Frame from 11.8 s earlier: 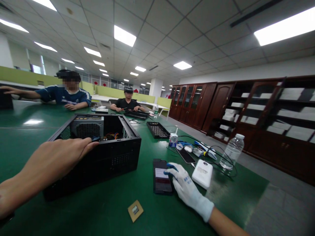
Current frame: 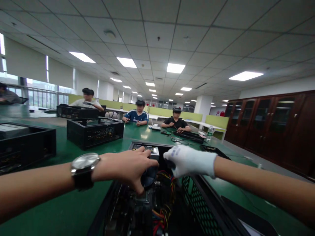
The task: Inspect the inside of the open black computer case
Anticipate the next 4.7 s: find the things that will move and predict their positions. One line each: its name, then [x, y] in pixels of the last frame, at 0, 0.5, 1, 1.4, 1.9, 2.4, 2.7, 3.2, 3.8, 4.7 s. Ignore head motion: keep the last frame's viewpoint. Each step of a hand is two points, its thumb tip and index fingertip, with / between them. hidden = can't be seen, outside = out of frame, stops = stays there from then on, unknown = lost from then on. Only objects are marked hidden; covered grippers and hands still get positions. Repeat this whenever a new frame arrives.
open black computer case: [165, 197] [170, 195] [163, 175] [160, 140] stops
left hand: [140, 193]/[158, 169] [165, 220]/[178, 188] [145, 198]/[173, 197] [162, 160]/[167, 156] [136, 186]/[142, 182] [137, 186]/[145, 183] [138, 186]/[144, 183] [138, 185]/[145, 182] [138, 185]/[144, 181] [138, 185]/[143, 181]

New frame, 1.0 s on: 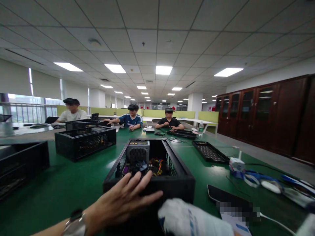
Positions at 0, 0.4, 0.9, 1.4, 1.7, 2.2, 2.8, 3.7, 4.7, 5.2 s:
open black computer case: [149, 174] [150, 142] stops
black phone with white cable: [230, 199] [230, 199] [230, 199] [230, 199] [230, 199] [230, 199] [230, 199] [230, 199] [273, 209] [249, 200]
left hand: [133, 198]/[156, 192] [153, 161]/[158, 156] [127, 189]/[134, 185] [128, 189]/[136, 185] [129, 189]/[136, 185] [130, 188]/[136, 184] [130, 188]/[136, 184] [130, 188]/[135, 184] [130, 189]/[134, 184] [127, 188]/[133, 184]
right hand: [165, 228]/[160, 215] [172, 180]/[171, 169] [178, 174]/[176, 169] [182, 172]/[182, 167] [184, 174]/[184, 169] [187, 175]/[187, 171] [184, 186]/[185, 177] [189, 208]/[190, 192] [234, 206]/[223, 192] [276, 214]/[260, 203]

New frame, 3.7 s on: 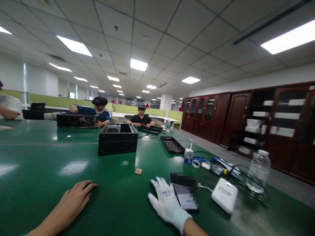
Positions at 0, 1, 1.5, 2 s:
black phone with white cable: [183, 180] [204, 179] [193, 176] hidden
right hand: [150, 195]/[153, 181] [182, 184]/[177, 175] [205, 182]/[198, 177] unknown

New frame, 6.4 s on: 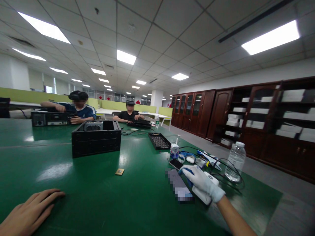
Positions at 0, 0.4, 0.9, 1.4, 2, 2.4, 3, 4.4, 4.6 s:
left hand: [49, 202]/[64, 194] [80, 167]/[86, 157] [104, 132]/[101, 128] [105, 149]/[104, 147] [107, 148]/[111, 145] [124, 170]/[127, 167] [122, 178]/[125, 174] stops
right hand: [186, 171]/[181, 172] [181, 175]/[182, 180] [182, 180]/[180, 185] [190, 167]/[187, 170] [189, 167]/[187, 169] [189, 172]/[188, 175] [188, 184]/[186, 187] [185, 170]/[180, 164] [186, 172]/[181, 167]

